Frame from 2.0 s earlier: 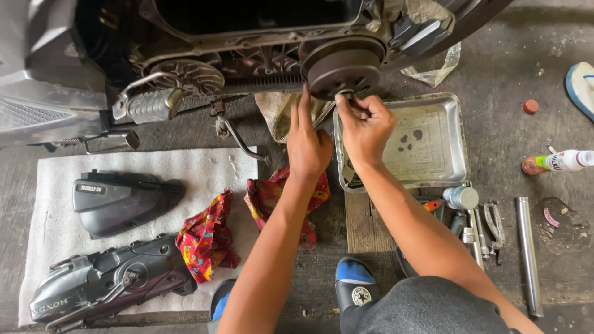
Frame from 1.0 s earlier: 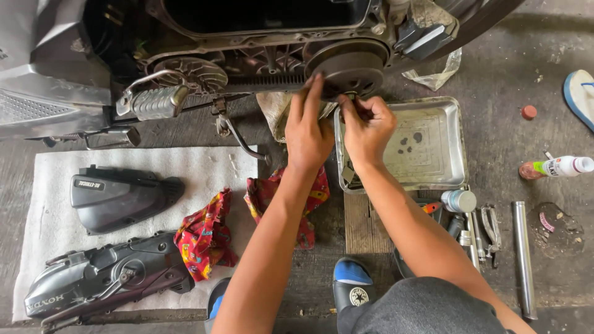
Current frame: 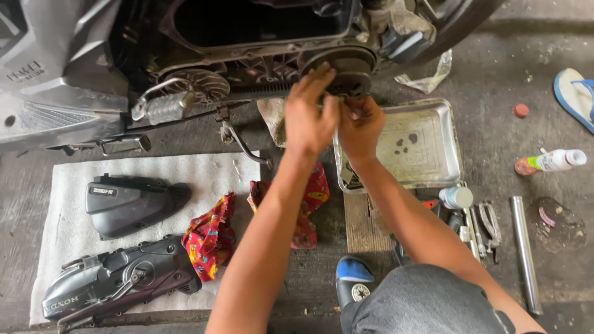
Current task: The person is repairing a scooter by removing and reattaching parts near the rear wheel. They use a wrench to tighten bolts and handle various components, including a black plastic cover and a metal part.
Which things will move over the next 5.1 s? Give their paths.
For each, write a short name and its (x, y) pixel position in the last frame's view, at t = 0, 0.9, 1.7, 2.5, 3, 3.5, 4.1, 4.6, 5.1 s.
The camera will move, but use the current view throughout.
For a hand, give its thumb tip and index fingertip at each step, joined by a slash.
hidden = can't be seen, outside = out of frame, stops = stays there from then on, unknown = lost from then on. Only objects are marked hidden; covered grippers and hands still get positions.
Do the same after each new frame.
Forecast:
metal tray with bolts: (402, 146) (397, 145) (445, 107) (453, 115) stops
long chrome wrench handle: (472, 238) (472, 238) (472, 238) (472, 238) (472, 238) (486, 244) (477, 247) (523, 239) (531, 239)
black deep socket: (454, 223) (454, 223) (454, 223) (454, 223) (454, 223) (454, 223) (416, 204) (407, 177) (407, 178)
small steel nut: (343, 98) (338, 110) stops
round dark clutch bell: (340, 75) (336, 90) stops
left hand: (327, 99)/(331, 73) (349, 180)/(340, 166) (401, 133)/(391, 120) (378, 177)/(379, 172) (440, 225)/(440, 223) (446, 238)/(445, 231) (425, 213)/(420, 206) (421, 184)/(421, 172) (419, 186)/(433, 170)
right hand: (339, 106)/(342, 104) (455, 152)/(459, 145) (501, 127)/(502, 116) (495, 171)/(497, 166) (472, 265)/(477, 264) (454, 241)/(463, 251) (470, 267)/(479, 273) (538, 276)/(542, 274) (546, 260)/(555, 253)

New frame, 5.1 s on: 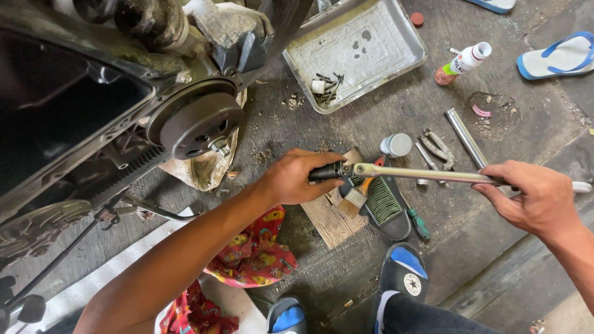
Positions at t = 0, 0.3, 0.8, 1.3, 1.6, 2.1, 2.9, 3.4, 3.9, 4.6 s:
long chrome wrench handle: (459, 177) (461, 178) (465, 166) (440, 176) (443, 168) (433, 176) hidden hidden hidden hidden
black deep socket: (327, 172) (331, 180) (321, 170) (367, 123) (414, 109) (390, 122) hidden hidden hidden hidden
orange-handled paintbrush: (360, 192) (360, 192) (360, 192) (360, 192) (368, 179) (360, 192) (209, 283) outside outside outside
black air filter with green pleats: (381, 203) (381, 203) (381, 203) (381, 203) (380, 204) (382, 206) (243, 251) outside outside outside
left hand: (338, 183)/(342, 160) (343, 193)/(344, 180) (330, 183)/(327, 177) (351, 147)/(340, 111) (373, 183)/(358, 164) (380, 182)/(363, 172) (194, 266)/(200, 266) outside outside (95, 314)/(57, 318)
right hand: (481, 184)/(486, 174) (486, 176)/(482, 163) (470, 164)/(468, 154) (444, 190)/(449, 192) (446, 190)/(446, 192) (435, 192)/(444, 189) (313, 246)/(275, 198) outside (123, 333)/(81, 319) (212, 258)/(215, 249)

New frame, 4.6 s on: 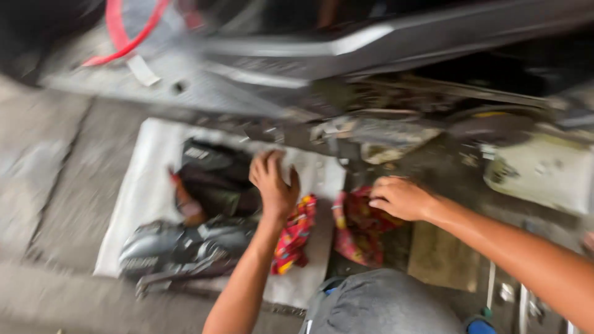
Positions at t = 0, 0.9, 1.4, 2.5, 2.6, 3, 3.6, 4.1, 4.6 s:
metal clutch holder tool: (558, 285) (558, 285) (574, 269) (475, 186) (476, 185) (484, 171) (491, 167) (491, 162) (493, 162)
left hand: (295, 170)/(284, 152) (505, 246)/(487, 230) (571, 247)/(546, 238) (485, 185)/(462, 171) (495, 181)/(477, 168) (511, 172)/(485, 177) (514, 170)/(498, 169) (515, 165)/(499, 161) (520, 164)/(506, 158)
right hand: (374, 205)/(374, 201) (556, 302)/(553, 300) (568, 280)/(573, 277) (498, 214)/(497, 198) (493, 205)/(492, 195) (515, 175)/(501, 195) (519, 176)/(509, 170) (522, 161)/(513, 183) (517, 175)/(518, 169)

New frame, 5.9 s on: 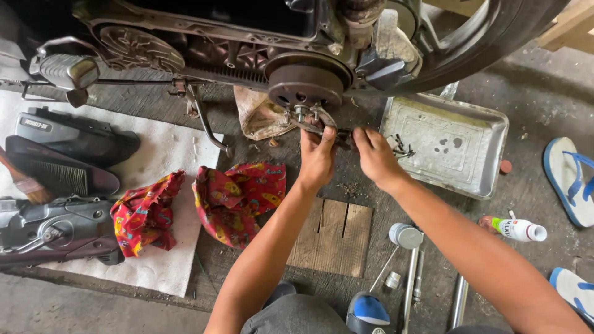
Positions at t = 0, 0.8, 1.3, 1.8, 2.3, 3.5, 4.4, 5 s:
long chrome wrench handle: (410, 288) (410, 288) (410, 288) (410, 288) (410, 288) (410, 288) (410, 288) (433, 298)
black deep socket: (419, 216) (419, 216) (419, 216) (419, 216) (419, 216) (419, 216) (419, 216) (434, 216)
chrome metal pipe: (459, 302) (459, 302) (459, 302) (449, 216) (418, 174) (363, 150) (375, 150) (375, 150)
left hand: (335, 125)/(324, 125) (324, 126)/(316, 123) (324, 127)/(319, 122) (325, 126)/(321, 121) (327, 125)/(324, 124) (326, 130)/(318, 119) (339, 191)/(337, 191) (373, 215)/(371, 212)
right hand: (357, 133)/(351, 143) (421, 170)/(429, 164) (453, 283)/(470, 295) (435, 226)/(455, 225) (409, 180)/(418, 174) (352, 156)/(356, 148) (415, 276)/(424, 283) (421, 281)/(429, 286)

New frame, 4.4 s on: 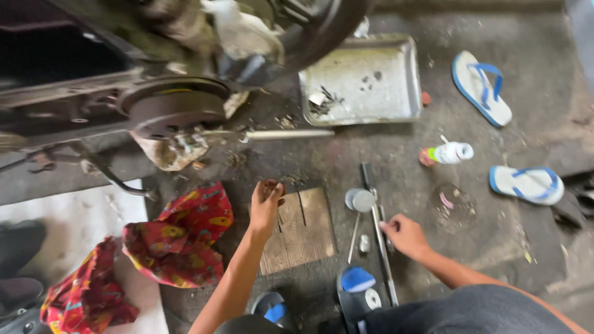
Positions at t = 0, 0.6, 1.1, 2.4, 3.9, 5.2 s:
long chrome wrench handle: (382, 249) (398, 246) (375, 242) (354, 264) (338, 198) (307, 194)
black deep socket: (366, 175) (377, 167) (315, 176) (188, 159) (191, 149) (188, 154)
left hand: (279, 185)/(278, 184) (316, 198)/(315, 194) (320, 187)/(333, 198) (204, 150)/(192, 156) (225, 139)/(200, 161) (230, 142)/(196, 162)
right hand: (382, 228)/(392, 230) (388, 230)/(397, 230) (387, 247)/(388, 236) (378, 189)/(356, 181) (381, 188)/(399, 180) (341, 191)/(360, 190)

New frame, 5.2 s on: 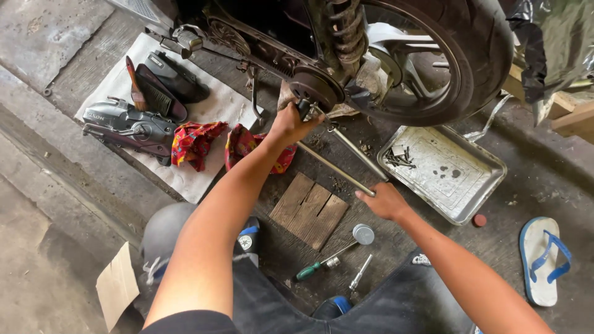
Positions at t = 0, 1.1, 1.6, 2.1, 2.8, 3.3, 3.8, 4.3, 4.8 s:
long chrome wrench handle: (338, 170) (332, 174) (329, 175) (336, 171) (346, 167) (335, 156) (339, 165) stops
left hand: (327, 117)/(304, 115) (329, 122)/(303, 120) (328, 119)/(302, 120) (330, 124)/(296, 117) (324, 119)/(317, 114) (325, 113)/(312, 123) (330, 108)/(314, 112) (320, 123)/(306, 125) (311, 124)/(305, 123)
right hand: (358, 198)/(370, 210) (349, 196)/(361, 210) (344, 197)/(357, 209) (355, 194)/(367, 206) (386, 196)/(404, 200) (374, 179)/(392, 184) (368, 197)/(387, 202) stops

